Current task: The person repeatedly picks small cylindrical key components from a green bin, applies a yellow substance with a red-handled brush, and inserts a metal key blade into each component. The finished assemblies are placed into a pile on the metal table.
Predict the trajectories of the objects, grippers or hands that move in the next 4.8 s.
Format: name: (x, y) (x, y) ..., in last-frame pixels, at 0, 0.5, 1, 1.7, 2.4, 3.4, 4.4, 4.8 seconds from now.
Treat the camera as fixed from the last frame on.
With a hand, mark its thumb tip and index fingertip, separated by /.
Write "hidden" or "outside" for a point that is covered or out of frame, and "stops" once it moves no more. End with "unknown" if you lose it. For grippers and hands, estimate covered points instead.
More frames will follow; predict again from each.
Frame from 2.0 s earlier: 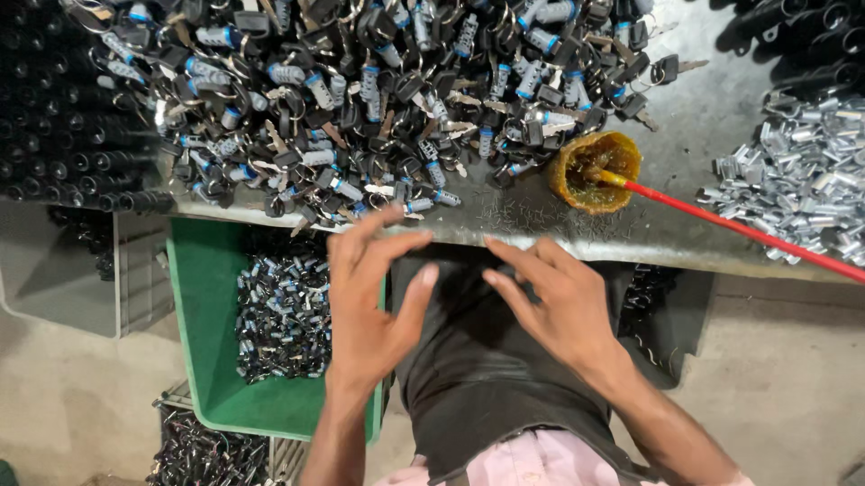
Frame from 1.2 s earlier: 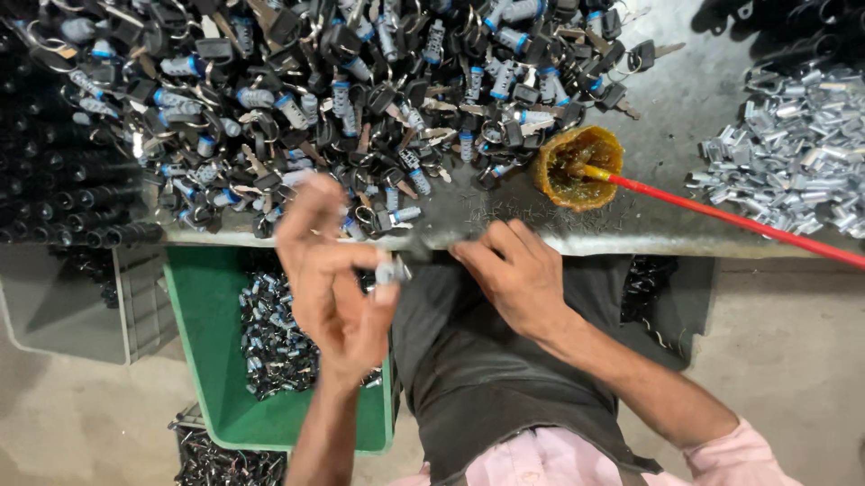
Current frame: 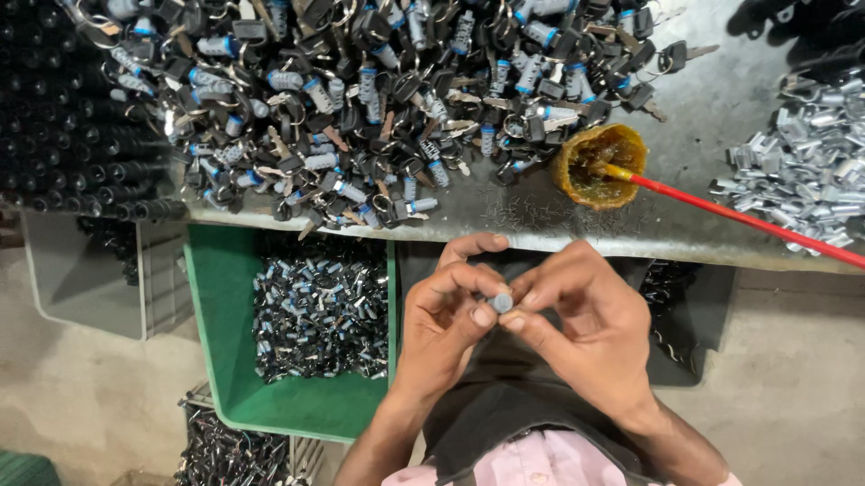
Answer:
grey and blue lock cylinder with keys: (501, 302) (451, 387) (455, 364) (470, 316) (496, 316) (483, 265) hidden hidden
left hand: (490, 311)/(497, 299) (434, 371)/(463, 378) (444, 355)/(469, 363) (449, 319)/(479, 296) (497, 327)/(492, 290) (485, 283)/(475, 269) (351, 289)/(342, 279) (418, 214)/(412, 198)
right hand: (511, 318)/(530, 297) (526, 319)/(521, 287) (536, 322)/(542, 299) (521, 336)/(519, 285) (535, 320)/(504, 278) (517, 317)/(500, 260) (481, 268)/(479, 229) (467, 250)/(477, 210)

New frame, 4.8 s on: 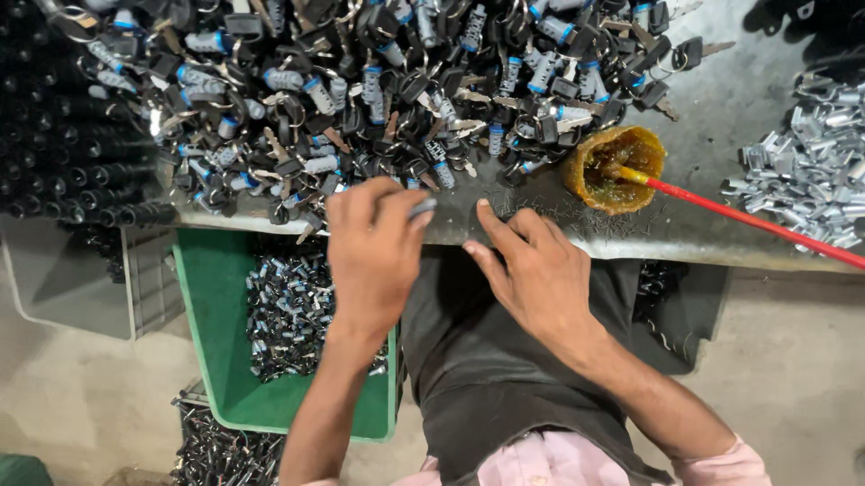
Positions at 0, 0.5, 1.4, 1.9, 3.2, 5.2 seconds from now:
red-handled brush: (737, 215) (737, 215) (737, 215) (778, 237) (727, 197) (727, 197)
grey and blue lock cylinder with keys: (422, 208) (454, 274) (496, 300) (566, 214) hidden hidden
grey and blue lock cylinder with keys: (412, 184) (412, 184) (412, 184) (412, 184) (404, 207) hidden
left hand: (423, 213)/(417, 196) (447, 289)/(461, 266) (477, 304)/(496, 290) (539, 226)/(550, 217) (407, 213)/(389, 203) unknown
right hand: (472, 249)/(482, 208) (493, 285)/(498, 279) (502, 317)/(524, 288) (780, 223)/(779, 224) (473, 257)/(473, 200) (452, 297)/(464, 288)

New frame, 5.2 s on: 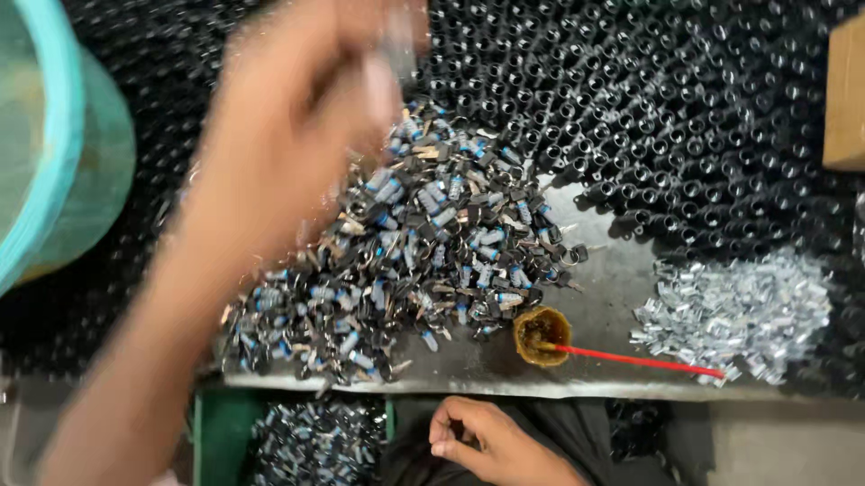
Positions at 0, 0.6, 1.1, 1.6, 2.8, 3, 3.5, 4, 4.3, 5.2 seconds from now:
grey and blue lock cylinder with keys: (399, 47) (451, 443) (462, 443) (486, 444) hidden hidden hidden hidden hidden hidden
grey and blue lock cylinder with keys: (430, 340) (430, 340) (430, 340) (430, 340) (430, 340) (431, 331) (378, 396) (441, 410) (449, 376) (481, 412)
left hand: (387, 178)/(398, 141) (442, 458)/(450, 434) (455, 453)/(466, 432) (475, 455)/(483, 431) (368, 434)/(354, 433) (437, 351)/(411, 356) (372, 395)/(390, 388) (461, 421)/(459, 419) (461, 383)/(450, 387) (468, 426)/(481, 414)
right hand: (437, 450)/(446, 441) (466, 450)/(474, 444) (479, 452)/(484, 441) (558, 432)/(575, 392) (494, 438)/(485, 406) (458, 391)/(459, 360) (455, 414)/(455, 402) (478, 430)/(478, 418) (474, 416)/(482, 409) (491, 432)/(497, 421)

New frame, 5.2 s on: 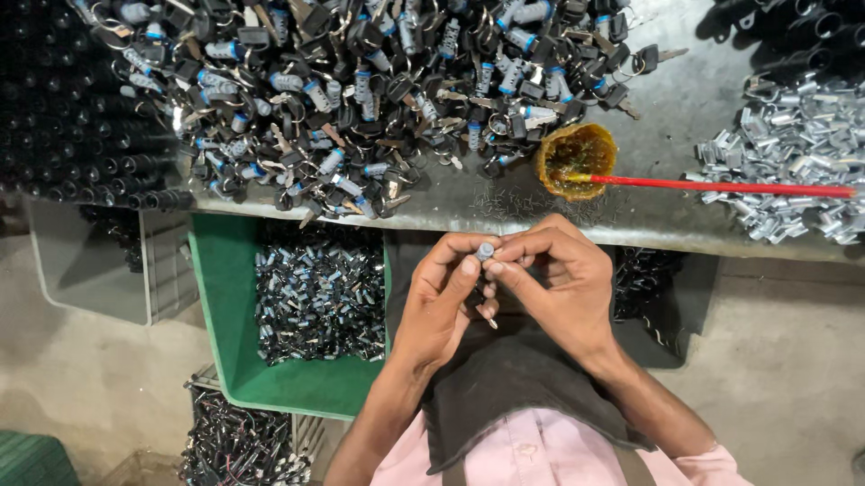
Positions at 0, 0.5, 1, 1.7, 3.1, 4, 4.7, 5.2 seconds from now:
red-handled brush: (705, 185) (701, 182) (693, 210) (675, 210) stops
grey and blue lock cylinder with keys: (485, 252) (525, 199) (517, 211) hidden hidden hidden hidden hidden
grey and blue lock cylinder with keys: hidden hidden hidden hidden (379, 215) (349, 227) (388, 183) (371, 188)
bunch of black-headed keys: hidden hidden hidden hidden (548, 309) (498, 287) (504, 286) (507, 286)
left hand: (471, 260)/(487, 248) (508, 216)/(515, 206) (489, 225)/(507, 211) (367, 176)/(368, 165) (397, 207)/(379, 190) (376, 216)/(355, 208) (384, 187)/(382, 157) (375, 195)/(374, 159)
right hand: (498, 268)/(506, 256) (688, 188)/(699, 177) (672, 221)/(670, 212) (463, 244)/(456, 218) (543, 289)/(538, 288) (505, 268)/(498, 269) (509, 269)/(504, 270) (512, 270)/(507, 270)

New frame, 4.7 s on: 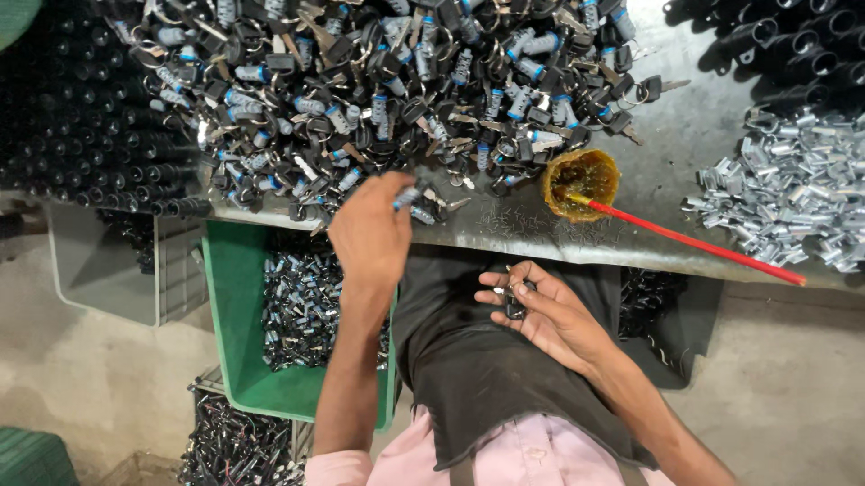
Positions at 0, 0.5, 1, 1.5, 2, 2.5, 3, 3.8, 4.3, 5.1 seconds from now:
grey and blue lock cylinder with keys: (406, 198) (389, 203) (375, 190) (396, 226) (434, 179) (437, 279) (501, 288) (668, 157) (821, 38) (763, 42)
bunch of black-headed keys: (515, 301) (517, 302) (519, 303) (555, 309) (723, 284) (512, 264) (713, 313) hidden hidden hidden
left hand: (401, 202)/(401, 174) (392, 210)/(393, 175) (388, 182)/(380, 174) (409, 219)/(392, 218) (447, 171)/(432, 168) (469, 271)/(470, 255) (529, 305)/(523, 280) (651, 101)/(645, 84) (839, 69)/(823, 45) (778, 66)/(759, 47)
right hand: (520, 285)/(515, 286) (523, 286)/(517, 285) (524, 288)/(518, 288) (569, 296)/(561, 296) (743, 281)/(730, 271) (535, 250)/(526, 255) (736, 283)/(717, 285) outside outside unknown

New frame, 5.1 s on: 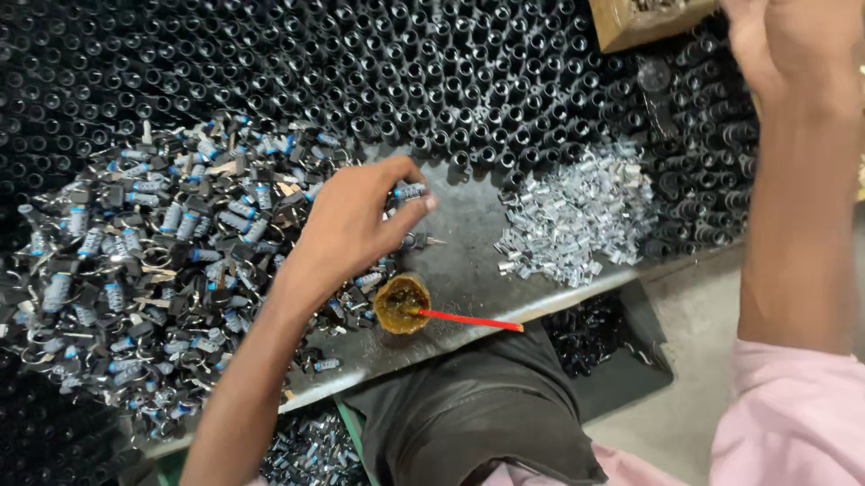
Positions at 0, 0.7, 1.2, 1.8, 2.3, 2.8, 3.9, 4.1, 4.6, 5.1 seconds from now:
red-handled brush: (464, 319) (464, 319) (464, 319) (484, 289) (542, 294) (530, 234) (530, 234) (530, 234) (538, 242) (560, 273)
grey and blue lock cylinder with keys: (409, 192) (410, 391) (379, 426) (362, 370) (364, 370) hidden hidden hidden hidden hidden
grey and blue lock cylinder with keys: (326, 364) (326, 364) (326, 364) (326, 364) (326, 364) (338, 347) (392, 390) (394, 392) (399, 339) (410, 321)
left hand: (423, 203)/(414, 191) (406, 407)/(416, 382) (369, 440)/(387, 417) (353, 392)/(360, 376) (346, 384)/(363, 368) (310, 377)/(303, 366) (350, 435)/(360, 413) (354, 432)/(365, 409) (361, 383)/(369, 369) (371, 362)/(385, 350)

